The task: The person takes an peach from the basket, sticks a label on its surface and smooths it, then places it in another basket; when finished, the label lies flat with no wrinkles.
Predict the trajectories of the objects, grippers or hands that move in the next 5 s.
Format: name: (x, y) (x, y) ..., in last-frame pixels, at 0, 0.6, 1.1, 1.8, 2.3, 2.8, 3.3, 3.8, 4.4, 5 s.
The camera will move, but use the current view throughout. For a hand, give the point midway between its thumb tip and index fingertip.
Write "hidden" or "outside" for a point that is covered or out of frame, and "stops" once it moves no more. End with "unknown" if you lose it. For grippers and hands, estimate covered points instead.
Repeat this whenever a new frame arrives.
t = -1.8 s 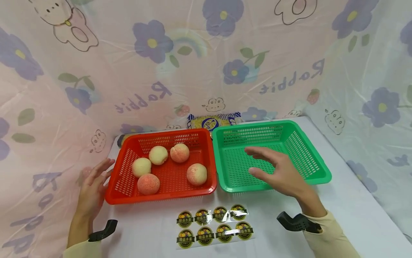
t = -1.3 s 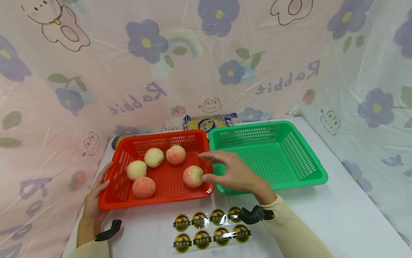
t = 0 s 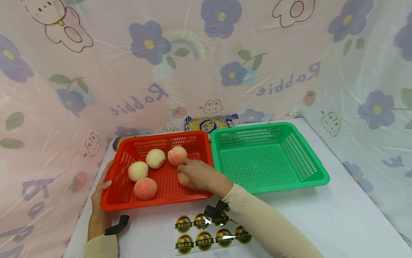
pink and yellow peach: (187, 177) (179, 176) (197, 188) (210, 227) (210, 214) (210, 205) stops
round black and gold label: (239, 218) (239, 218) (239, 218) (239, 218) (239, 218) (239, 218) (239, 218) (239, 218) (239, 225) (238, 228)
round black and gold label: (220, 219) (220, 219) (220, 219) (220, 219) (220, 219) (220, 219) (220, 219) (220, 219) (221, 228) (222, 232)
clear sheet of labels: (213, 230) (213, 230) (213, 230) (213, 230) (213, 230) (213, 230) (216, 236) (214, 238) (215, 242) (213, 244)
left hand: (111, 172) (111, 172) (111, 172) (111, 171) (91, 174) unknown
right hand: (184, 180) (178, 177) (201, 187) (214, 226) (214, 213) (214, 202) (216, 203) (238, 217) (240, 230) (242, 228)

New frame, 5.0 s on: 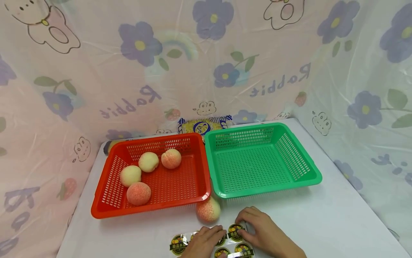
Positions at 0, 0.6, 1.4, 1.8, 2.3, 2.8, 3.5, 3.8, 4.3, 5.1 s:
round black and gold label: (236, 232) (235, 220) (220, 217) (217, 216) (216, 216) (213, 215) (217, 211) (215, 214) stops
left hand: (230, 245) (228, 241) (207, 214) (209, 216) (203, 215) (206, 220) (214, 215) (210, 217) (206, 218) (206, 220)
right hand: (238, 231) (240, 224) (224, 212) (222, 211) (221, 212) (218, 213) (224, 211) (222, 215) (218, 211) (218, 213)

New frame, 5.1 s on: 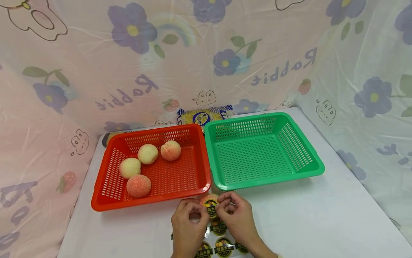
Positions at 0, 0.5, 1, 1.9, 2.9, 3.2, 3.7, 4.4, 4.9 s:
round black and gold label: (211, 209) (210, 208) (215, 197) (214, 203) (213, 206) (213, 205) stops
left hand: (206, 213) (205, 212) (208, 205) (214, 205) (215, 204) (212, 203) (209, 202) (213, 203) (214, 204)

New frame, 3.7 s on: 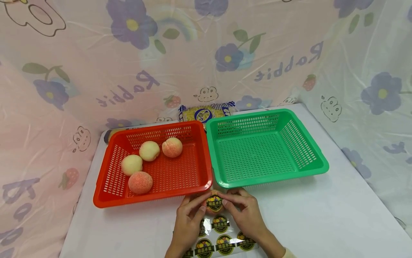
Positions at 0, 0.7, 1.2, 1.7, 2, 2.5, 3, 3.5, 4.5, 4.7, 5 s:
pink and yellow peach: (214, 202) (213, 201) (213, 201) (213, 202) (212, 207) (215, 212) (238, 174) (233, 169) (235, 166) stops
round black and gold label: (215, 203) (214, 201) (215, 201) (214, 202) (214, 209) (218, 212) (241, 174) (232, 166) (236, 161) stops
left hand: (210, 201) (215, 201) (215, 202) (213, 204) (209, 209) (205, 214) (90, 185) (97, 163) stops
right hand: (223, 200) (218, 203) (219, 202) (219, 205) (219, 210) (226, 211) (248, 178) (237, 169) (180, 147) (157, 139) (129, 158)

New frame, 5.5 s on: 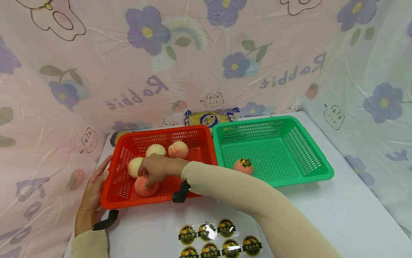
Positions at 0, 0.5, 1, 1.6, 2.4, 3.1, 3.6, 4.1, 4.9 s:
reddish pink peach: (146, 186) (147, 186) (181, 197) (220, 219) (217, 209) stops
left hand: (108, 165) (108, 165) (109, 165) (108, 165) (107, 166) (170, 221) (218, 235) (220, 235) (220, 238)
right hand: (141, 183) (142, 187) (183, 196) (222, 217) (218, 206) (229, 209) (230, 213) (227, 231) (231, 231)

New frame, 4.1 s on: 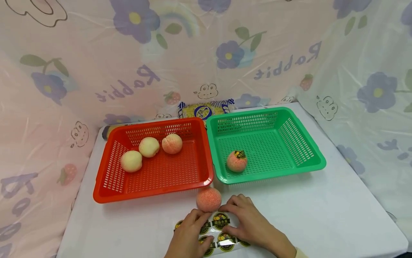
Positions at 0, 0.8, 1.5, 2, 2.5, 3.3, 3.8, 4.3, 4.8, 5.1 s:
round black and gold label: (220, 221) (220, 220) (212, 207) (209, 202) (210, 201) stops
left hand: (215, 227) (215, 229) (208, 210) (207, 203) (208, 201) stops
right hand: (222, 223) (225, 222) (219, 207) (217, 202) (220, 202) (215, 201) (216, 203) (217, 201) (214, 199) (213, 199)

